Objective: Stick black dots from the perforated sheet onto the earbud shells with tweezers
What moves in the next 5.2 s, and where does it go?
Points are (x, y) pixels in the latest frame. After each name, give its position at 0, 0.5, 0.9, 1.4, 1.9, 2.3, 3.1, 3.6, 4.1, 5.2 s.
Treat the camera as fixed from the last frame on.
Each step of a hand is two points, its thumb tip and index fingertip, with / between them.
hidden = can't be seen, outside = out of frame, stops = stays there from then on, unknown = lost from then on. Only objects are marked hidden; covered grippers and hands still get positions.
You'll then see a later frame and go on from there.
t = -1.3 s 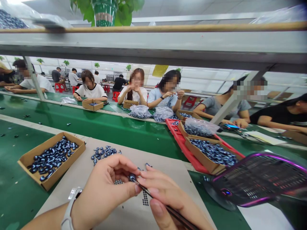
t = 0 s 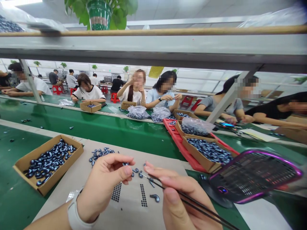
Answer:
black tweezers: (189, 200) (180, 205) (167, 208) (165, 208) (162, 207) (161, 206) (166, 206) (172, 201) (168, 175) (200, 206)
blue earbud shell: (127, 165) (133, 173) (131, 176) (130, 176) (130, 177) (130, 176) (129, 174) (129, 176) (131, 178) (132, 173)
left hand: (136, 165)/(133, 158) (140, 179)/(137, 172) (136, 176)/(136, 174) (132, 177)/(136, 176) (131, 176)/(136, 176) (131, 176)/(136, 176) (126, 171)/(134, 172) (128, 172)/(135, 174) (132, 176)/(140, 177) (138, 178)/(136, 163)
right hand: (164, 186)/(160, 182) (159, 192)/(155, 187) (150, 197)/(147, 193) (147, 196)/(143, 193) (147, 195)/(143, 192) (149, 194)/(143, 189) (149, 196)/(146, 190) (149, 188)/(145, 188) (155, 173)/(151, 177) (162, 187)/(158, 182)

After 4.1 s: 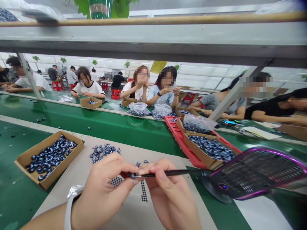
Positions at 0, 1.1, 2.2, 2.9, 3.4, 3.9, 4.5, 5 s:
black tweezers: (172, 172) (207, 205) (177, 208) (161, 226) (160, 216) (152, 225) (155, 223) (159, 224)
blue earbud shell: (133, 175) (134, 170) (134, 175) (127, 198) (123, 198) stops
left hand: (133, 173)/(142, 174) (140, 175)/(138, 160) (137, 182)/(140, 173) (134, 204)/(132, 193) (127, 203)/(129, 196) (125, 204)/(130, 196) (128, 205)/(130, 197) (128, 205)/(130, 199)
right hand: (158, 170)/(154, 175) (166, 185)/(162, 180) (151, 192)/(149, 191) (140, 212)/(138, 208) (137, 206)/(135, 201) (133, 209)/(131, 204) (135, 210)/(134, 205) (136, 210)/(136, 208)

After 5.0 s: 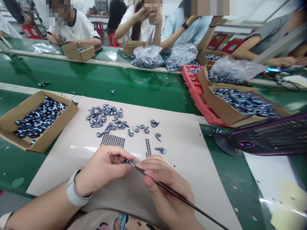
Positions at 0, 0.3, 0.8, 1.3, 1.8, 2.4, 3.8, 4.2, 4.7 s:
black tweezers: (177, 195) (179, 195) (178, 196) (182, 197) (183, 198) (186, 191) (183, 203) (177, 202) (171, 208)
right hand: (144, 174)/(145, 177) (146, 175)/(146, 178) (144, 175)/(143, 178) (145, 174)/(143, 179) (145, 176)/(144, 178) (149, 173)/(150, 177) (149, 178)/(150, 181) (146, 178)/(146, 181) (142, 179)/(140, 182)

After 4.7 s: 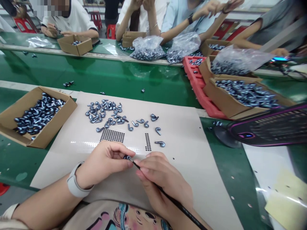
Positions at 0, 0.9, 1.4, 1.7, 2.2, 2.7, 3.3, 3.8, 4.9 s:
black tweezers: (169, 197) (181, 177) outside outside outside outside (158, 137) (153, 143) (165, 147)
blue earbud shell: (127, 157) (131, 156) (129, 160) (131, 163) (132, 163) (133, 158) (128, 150) (117, 136) (138, 153)
clear sheet of black dots: (118, 141) (118, 141) (118, 141) (118, 141) (118, 141) (118, 141) (118, 141) (108, 147) (113, 145)
left hand: (133, 164)/(135, 156) (137, 163)/(133, 139) (140, 166)/(132, 152) (142, 172)/(132, 156) (143, 173)/(133, 158) (142, 164)/(135, 155) (134, 155)/(132, 147) (122, 138)/(120, 133) (140, 157)/(142, 153)
right hand: (141, 171)/(138, 174) (148, 155)/(150, 158) (254, 166)/(253, 172) (286, 181)/(279, 180) (275, 180)/(269, 178) (300, 180)/(297, 183) (140, 139)/(143, 139) (135, 147)/(140, 147) (146, 152)/(150, 153)

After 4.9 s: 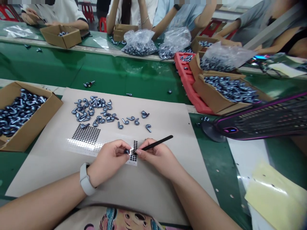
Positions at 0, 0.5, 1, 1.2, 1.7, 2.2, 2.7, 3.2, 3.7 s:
black tweezers: (154, 144) (166, 145) (159, 149) (159, 149) (158, 148) (161, 181) (160, 174) (160, 173) (160, 177)
right hand: (135, 150)/(140, 151) (144, 146)/(147, 147) (138, 147)/(141, 149) (137, 148)/(141, 150) (136, 147)/(141, 150) (134, 160)/(135, 163) stops

